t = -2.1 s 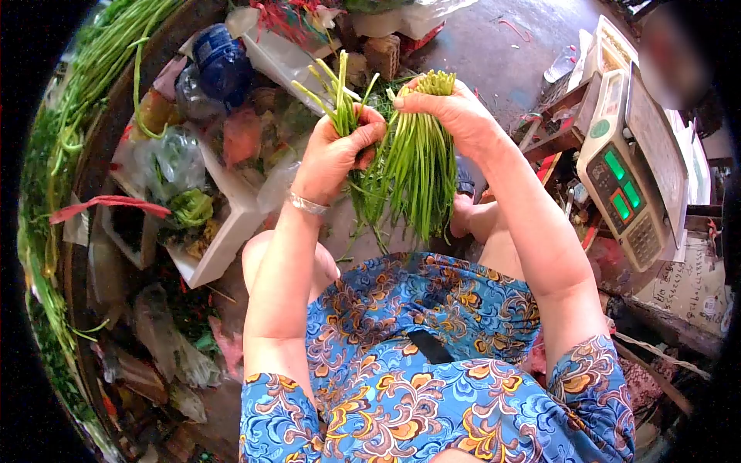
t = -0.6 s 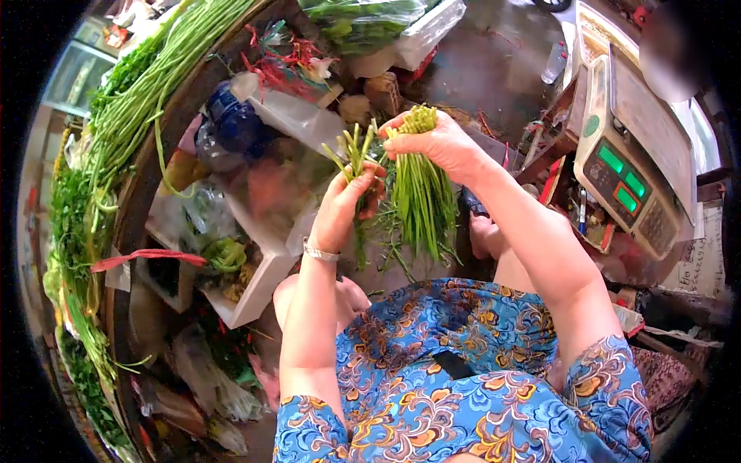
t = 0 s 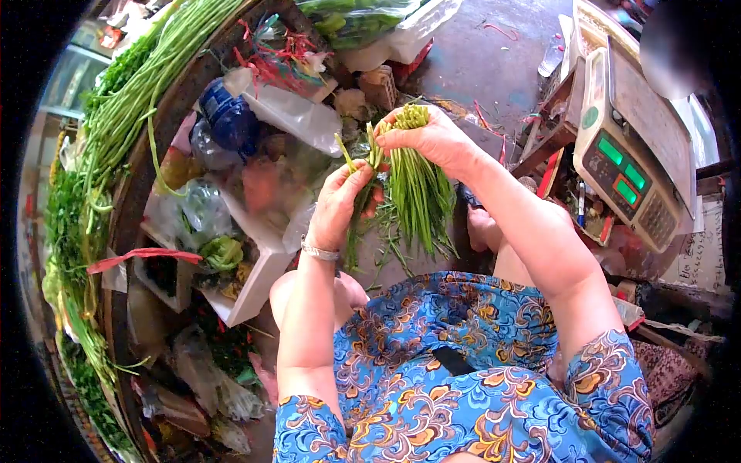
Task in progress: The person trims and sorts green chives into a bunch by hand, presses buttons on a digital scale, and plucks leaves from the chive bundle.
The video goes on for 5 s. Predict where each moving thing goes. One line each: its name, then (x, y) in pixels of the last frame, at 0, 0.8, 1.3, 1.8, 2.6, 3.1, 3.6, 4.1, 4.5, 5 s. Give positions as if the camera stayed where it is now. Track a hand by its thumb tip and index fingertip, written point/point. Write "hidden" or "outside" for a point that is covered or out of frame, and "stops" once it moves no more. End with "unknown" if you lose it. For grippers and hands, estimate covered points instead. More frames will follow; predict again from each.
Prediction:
large bunch of green chives: (416, 176) (470, 128) (457, 132) (418, 166) (467, 129) (436, 169) (421, 153) (463, 134) (420, 168) (420, 172)
small handful of loose chive stalks: (361, 171) (312, 171) (310, 166) (345, 154) (287, 174) (328, 162) (345, 156) (307, 179) (335, 171) (346, 171)
left hand: (368, 167)/(384, 171) (305, 175)/(306, 172) (312, 158)/(312, 156) (354, 158)/(353, 152) (296, 174)/(296, 173) (335, 163)/(335, 169) (339, 164)/(343, 162) (294, 160)/(305, 165) (335, 162)/(340, 160) (352, 172)/(355, 171)
right hand: (382, 139)/(381, 136) (477, 68)/(475, 64) (452, 86)/(449, 79) (384, 129)/(382, 116) (477, 65)/(478, 66) (406, 123)/(403, 109) (404, 101)/(404, 99) (463, 79)/(464, 73) (393, 121)/(393, 116) (390, 122)/(392, 116)

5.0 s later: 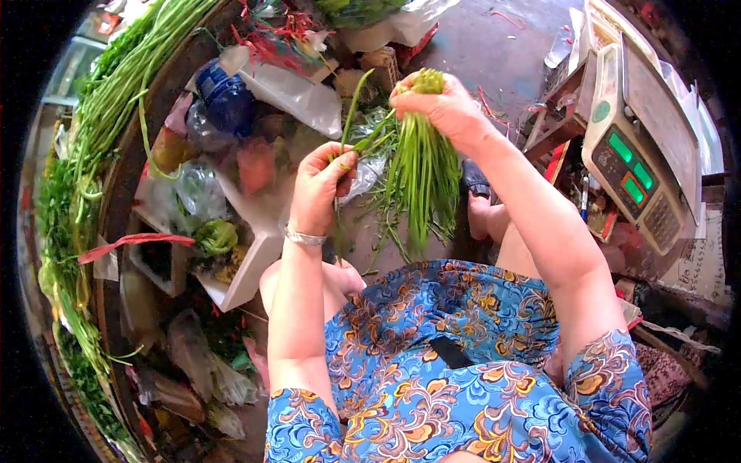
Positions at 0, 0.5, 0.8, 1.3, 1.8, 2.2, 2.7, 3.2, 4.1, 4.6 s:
large bunch of green chives: (424, 156) (482, 115) (487, 107) (464, 113) (437, 114) (430, 122) (432, 107) (432, 115) (375, 157) (362, 157)
small handful of loose chive stalks: (345, 153) (286, 157) (334, 110) hidden hidden hidden hidden hidden hidden hidden
left hand: (351, 154)/(355, 153) (295, 153)/(295, 150) (348, 110)/(346, 111) (305, 144)/(288, 145) (346, 166)/(338, 133) (320, 168)/(320, 147) (329, 161)/(334, 127) (364, 161)/(423, 173) (353, 243)/(370, 247) (369, 234)/(388, 222)
right hand: (394, 102)/(396, 96) (494, 48)/(493, 47) (482, 49)/(482, 46) (452, 61)/(452, 60) (435, 54)/(439, 50) (421, 65)/(424, 61) (420, 58)/(422, 54) (374, 133)/(369, 123) (406, 315)/(342, 293) (399, 306)/(357, 284)

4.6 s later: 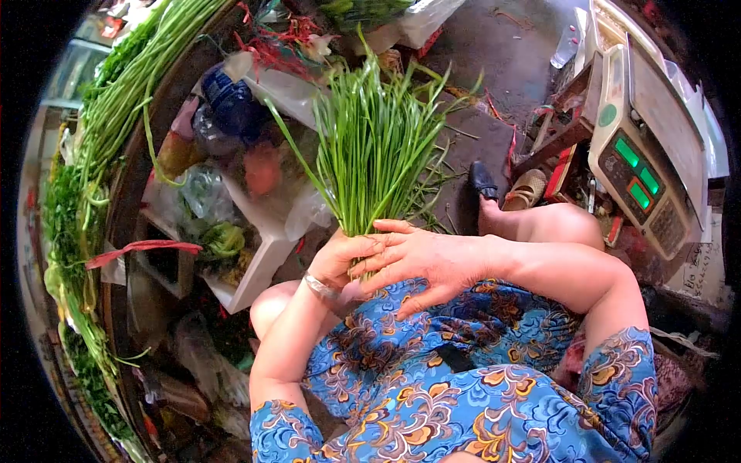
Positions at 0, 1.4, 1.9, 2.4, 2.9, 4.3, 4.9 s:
large bunch of green chives: (368, 164) (301, 163) (300, 168) (313, 160) (292, 161) (299, 169) (305, 170)
pile of green chive trimmings: (434, 179) (434, 179) (417, 131) (389, 118) (413, 184) stops
left hand: (375, 242)/(395, 230) (325, 217)/(321, 215) (323, 227)/(317, 221) (334, 210)/(329, 207) (317, 223)/(319, 223) (329, 232)/(325, 222) (336, 232)/(334, 223)
right hand: (405, 315)/(363, 292) (416, 255)/(415, 264) (423, 174)/(420, 174) (412, 128)/(401, 115) (372, 60)/(378, 57) (353, 95)/(356, 86) (341, 127)/(342, 117)

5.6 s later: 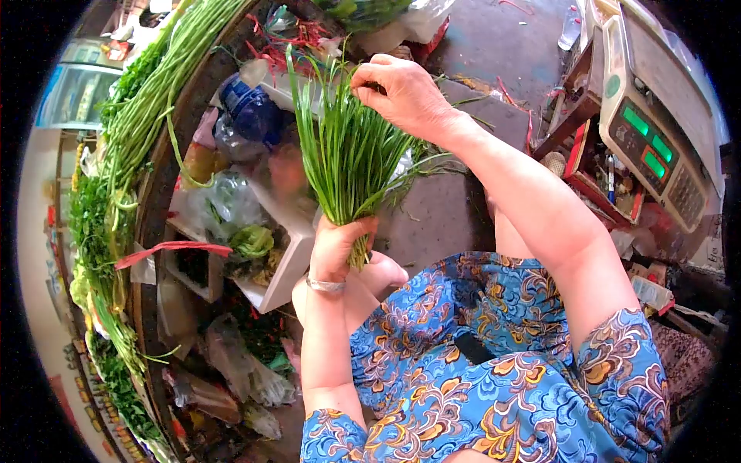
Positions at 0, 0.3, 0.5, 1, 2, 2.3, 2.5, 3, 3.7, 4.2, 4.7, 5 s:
large bunch of green chives: (351, 156) (353, 154) (355, 156) (358, 156) (351, 159) (350, 162) (351, 161) (358, 171) (333, 159) (332, 156) (324, 156) (324, 157)
left hand: (371, 220)/(369, 210) (373, 221)/(370, 212) (374, 220)/(370, 210) (379, 219)/(374, 209) (374, 218)/(370, 209) (373, 216)/(368, 208) (373, 218)/(367, 209) (375, 220)/(372, 211) (357, 218)/(349, 213) (351, 219)/(342, 209) (339, 220)/(329, 208) (337, 219)/(328, 206)
right hand: (359, 93)/(361, 82) (370, 75)/(375, 70) (356, 78)/(358, 66) (358, 114)/(366, 110) (361, 130)/(357, 114) (362, 146)/(364, 134) (363, 120)/(365, 108) (357, 151)/(354, 142) (401, 51)/(395, 43) (416, 74)/(415, 73) (396, 74)/(382, 50) (407, 81)/(397, 81)

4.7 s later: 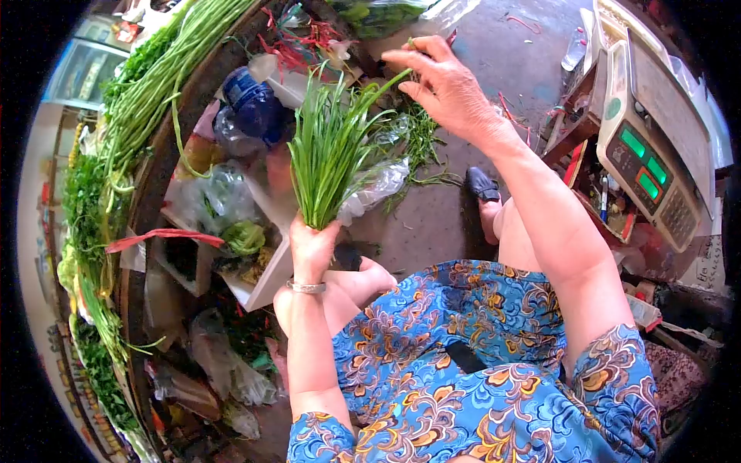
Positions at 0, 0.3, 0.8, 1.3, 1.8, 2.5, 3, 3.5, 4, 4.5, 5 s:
large bunch of green chives: (326, 156) (326, 157) (330, 152) (338, 152) (345, 152) (354, 155) (348, 156) (347, 159) (355, 168) (363, 171) (369, 167)
left hand: (336, 221)/(327, 208) (335, 220)/(326, 207) (336, 220)/(324, 205) (332, 219)/(320, 202) (334, 223)/(319, 203) (330, 224)/(319, 207) (322, 224)/(312, 208) (310, 226)/(302, 206) (318, 230)/(310, 208) (326, 228)/(316, 208) (317, 230)/(312, 205)
right hand: (407, 81)/(397, 56) (417, 90)/(406, 88) (401, 84)/(403, 75) (392, 108)/(394, 102) (391, 103)/(383, 86) (409, 75)/(401, 58) (413, 95)/(409, 92) (433, 74)/(430, 66) (378, 130)/(386, 119) (381, 125)/(383, 118) (414, 108)/(402, 95)

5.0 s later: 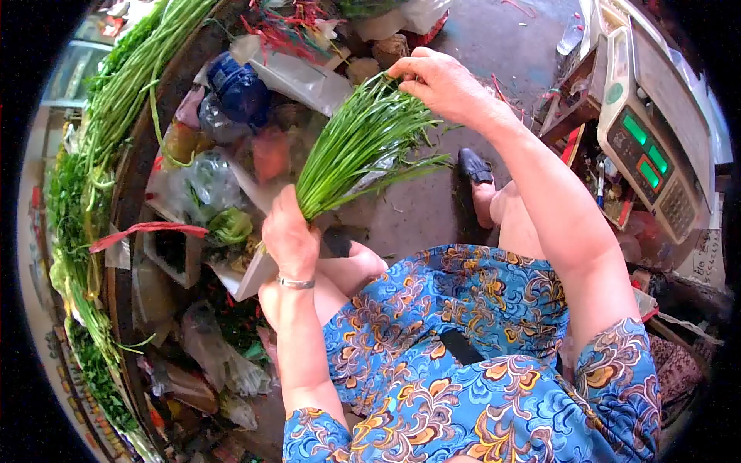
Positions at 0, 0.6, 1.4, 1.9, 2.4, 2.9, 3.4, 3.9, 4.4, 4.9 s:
large bunch of green chives: (357, 148) (358, 160) (361, 161) (377, 164) (367, 150) (361, 152) (297, 133) (296, 129) (303, 129) (284, 137)
left hand: (302, 217)/(296, 190) (315, 217)/(304, 185) (318, 219)/(305, 185) (327, 214)/(318, 185) (315, 217)/(309, 192) (312, 216)/(307, 189) (325, 216)/(321, 205) (321, 215)/(318, 206) (324, 211)/(327, 200) (309, 206)/(306, 198)
right hand: (405, 84)/(391, 72) (385, 107)/(388, 102) (382, 118)/(382, 111) (390, 85)/(391, 80) (409, 81)/(398, 69) (393, 116)/(389, 111) (431, 45)/(427, 13) (421, 58)/(408, 35) (371, 116)/(368, 103) (365, 118)/(360, 106)

